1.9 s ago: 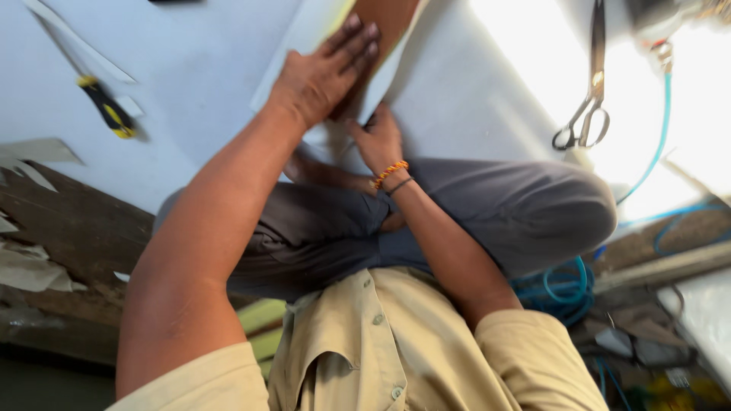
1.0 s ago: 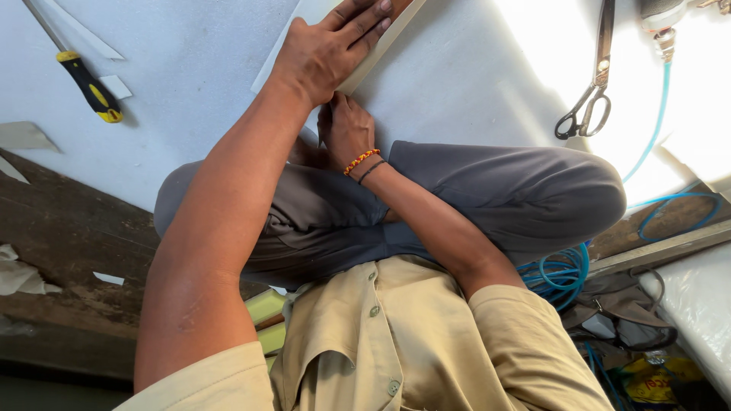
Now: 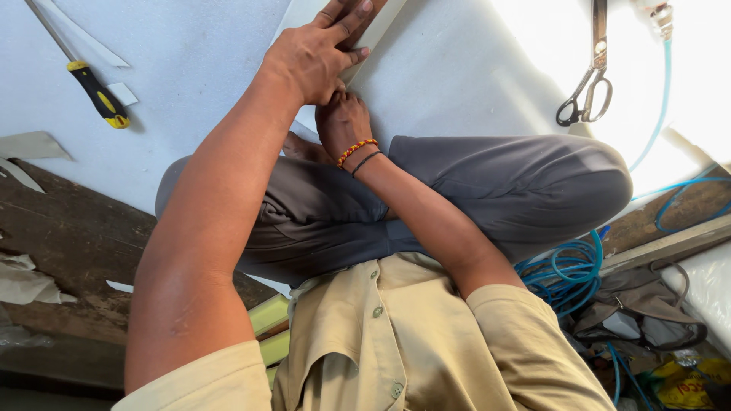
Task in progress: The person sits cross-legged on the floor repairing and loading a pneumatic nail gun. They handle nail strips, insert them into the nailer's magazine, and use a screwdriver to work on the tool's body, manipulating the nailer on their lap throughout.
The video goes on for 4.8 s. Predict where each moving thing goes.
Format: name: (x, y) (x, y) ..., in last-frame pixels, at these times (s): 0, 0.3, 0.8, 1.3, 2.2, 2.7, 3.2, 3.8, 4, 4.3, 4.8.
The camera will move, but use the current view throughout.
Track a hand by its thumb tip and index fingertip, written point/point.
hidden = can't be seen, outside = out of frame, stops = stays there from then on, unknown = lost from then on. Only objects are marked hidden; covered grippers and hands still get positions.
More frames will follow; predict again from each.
grey and red pneumatic nail gun: (656, 6) (656, 6) outside outside (372, 103) (492, 47) outside (431, 103) (383, 109) (368, 99) (452, 94)
brown board with cream upholstery cover: (356, 32) (358, 37) (365, 27) outside outside outside outside outside outside outside outside
left hand: (336, 84)/(362, 54) (329, 78)/(365, 54) (329, 71)/(374, 52) (336, 68)/(385, 47) (350, 49)/(396, 47) (343, 71)/(391, 46) (342, 71)/(385, 47) (338, 68)/(383, 45) (341, 69)/(388, 48) (349, 68)/(393, 50) (341, 62)/(395, 41)
right hand: (324, 99)/(329, 89) (328, 116)/(328, 104) outside (641, 10)/outside (418, 113)/(409, 84) (536, 70)/(545, 37) (702, 14)/outside (481, 116)/(465, 78) (433, 116)/(421, 84) (419, 108)/(412, 75) (499, 104)/(498, 69)

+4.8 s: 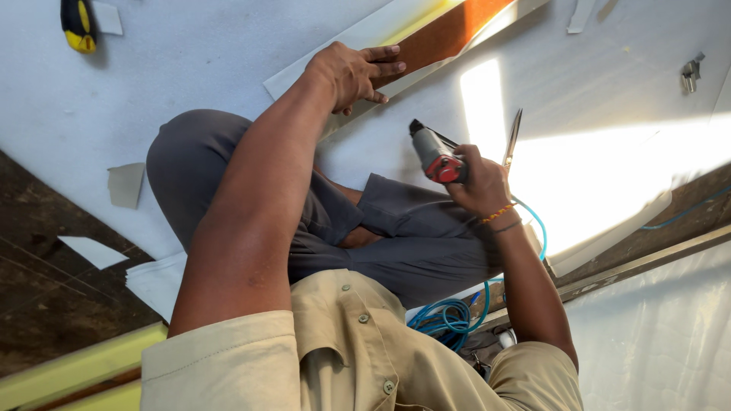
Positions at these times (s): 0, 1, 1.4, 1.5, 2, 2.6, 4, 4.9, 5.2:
grey and red pneumatic nail gun: (437, 154) (537, 204) (474, 209) (473, 213) (466, 246) (465, 239) (511, 175) (490, 201) (375, 142)
left hand: (336, 99)/(384, 102) (443, 222)/(462, 234) (400, 258)/(422, 260) (405, 272)/(422, 262) (410, 306)/(425, 271) (385, 325)/(396, 294) (408, 250)/(393, 248) (429, 291)/(430, 273) (343, 264)/(345, 246)
right hand: (449, 176)/(457, 150) (585, 239)/(547, 197) (511, 211)/(483, 198) (505, 208)/(482, 197) (510, 232)/(489, 230) (520, 224)/(501, 222) (552, 188)/(544, 173) (537, 174)/(502, 159) (443, 101)/(445, 87)

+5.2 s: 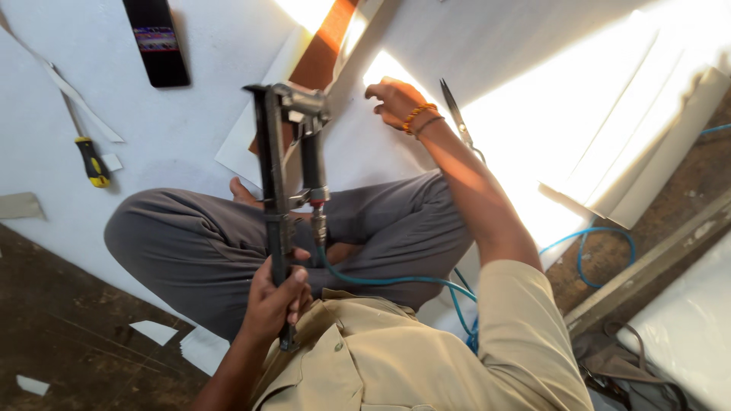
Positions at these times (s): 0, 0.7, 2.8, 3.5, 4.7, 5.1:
grey and red pneumatic nail gun: (288, 160) (269, 169) (273, 182) (267, 191) (314, 164) (287, 195)
left hand: (301, 272)/(306, 257) (277, 264)/(285, 255) (295, 253)/(301, 244) (289, 270)/(294, 260) (300, 247)/(293, 242) (286, 272)/(274, 270)
right hand: (374, 110)/(370, 98) (367, 79)/(368, 74) outside (330, 6)/(339, 19) (536, 26)/outside (530, 24)/outside

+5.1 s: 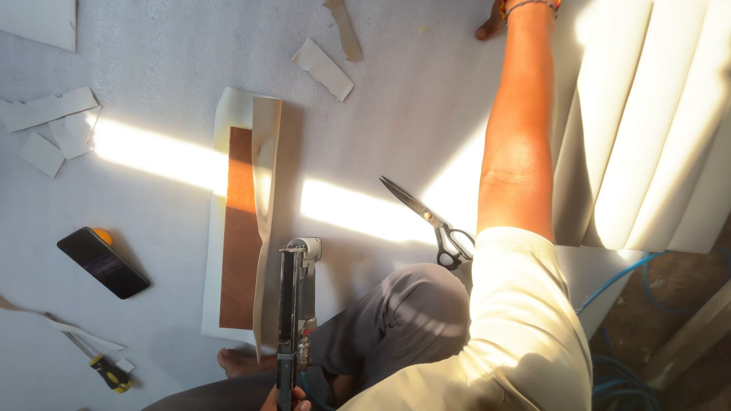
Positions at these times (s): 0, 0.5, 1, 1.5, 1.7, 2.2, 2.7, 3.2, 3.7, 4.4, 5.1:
grey and red pneumatic nail gun: (296, 303) (304, 314) (318, 286) (329, 284) (331, 280) (334, 277) (312, 296) (273, 322) (279, 335) (334, 359) (374, 335)
silver strip of staples: hidden hidden (499, 51) (328, 304) (331, 280) hidden hidden hidden hidden hidden hidden
left hand: (316, 390)/(306, 387) (319, 398)/(311, 398) (327, 370)/(325, 372) (352, 363)/(335, 352) (358, 357)/(342, 342) (363, 349)/(347, 334) (341, 384)/(337, 361) outside outside outside/(295, 406) outside

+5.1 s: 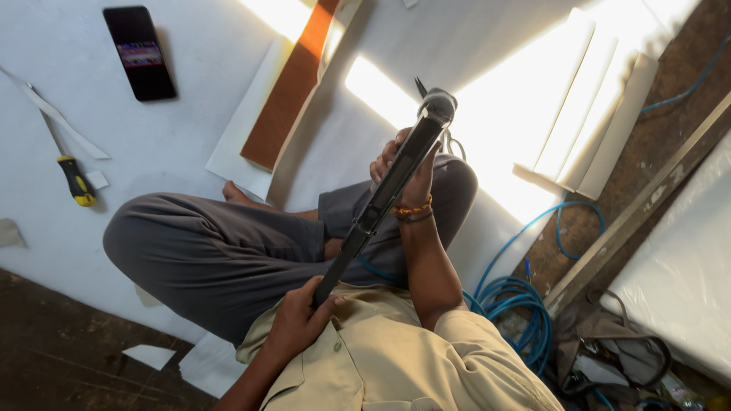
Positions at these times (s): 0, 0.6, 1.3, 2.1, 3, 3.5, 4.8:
grey and red pneumatic nail gun: (402, 169) (415, 174) (362, 160) (405, 182) (358, 155) (354, 148) (401, 186)
left hand: (342, 297)/(336, 289) (347, 306)/(336, 298) (335, 284)/(332, 287) (328, 320)/(322, 311) (279, 285)/(273, 249) (290, 231)/(277, 206) (367, 286)/(348, 234)
right hand: (437, 141)/(399, 143) (429, 154)/(407, 147) (396, 142)/(367, 146) (421, 181)/(396, 169) (397, 146)/(364, 151) (383, 146)/(366, 157) (432, 164)/(397, 168)

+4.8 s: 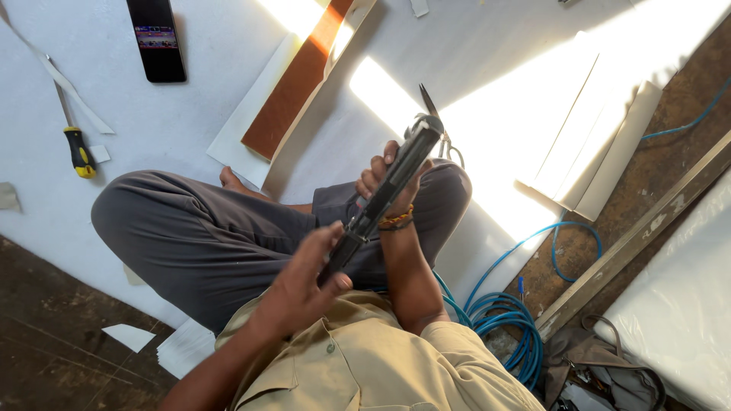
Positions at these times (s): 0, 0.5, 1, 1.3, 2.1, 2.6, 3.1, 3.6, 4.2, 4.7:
grey and red pneumatic nail gun: (394, 183) (394, 142) (414, 142) (431, 149) (489, 199) (492, 201) (423, 146) (399, 156) (419, 158) (433, 178)
silver strip of staples: hidden (353, 133) (340, 124) (339, 125) stops
left hand: (350, 277)/(336, 224) (326, 103)/(367, 106) (344, 112)/(352, 121) (356, 114)/(332, 103) (415, 273)/(416, 250) (358, 281)/(366, 285) (303, 195)/(313, 160) (275, 192)/(303, 154) (324, 234)/(333, 200) (341, 242)/(350, 211)
right hand: (428, 166)/(393, 166) (418, 130)/(412, 135) (445, 137)/(431, 143) (475, 149)/(446, 151) (503, 181)/(492, 175) (537, 200)/(504, 183) (456, 150)/(435, 158) (421, 164)/(405, 173) (451, 171)/(426, 166) (472, 203)/(431, 178)

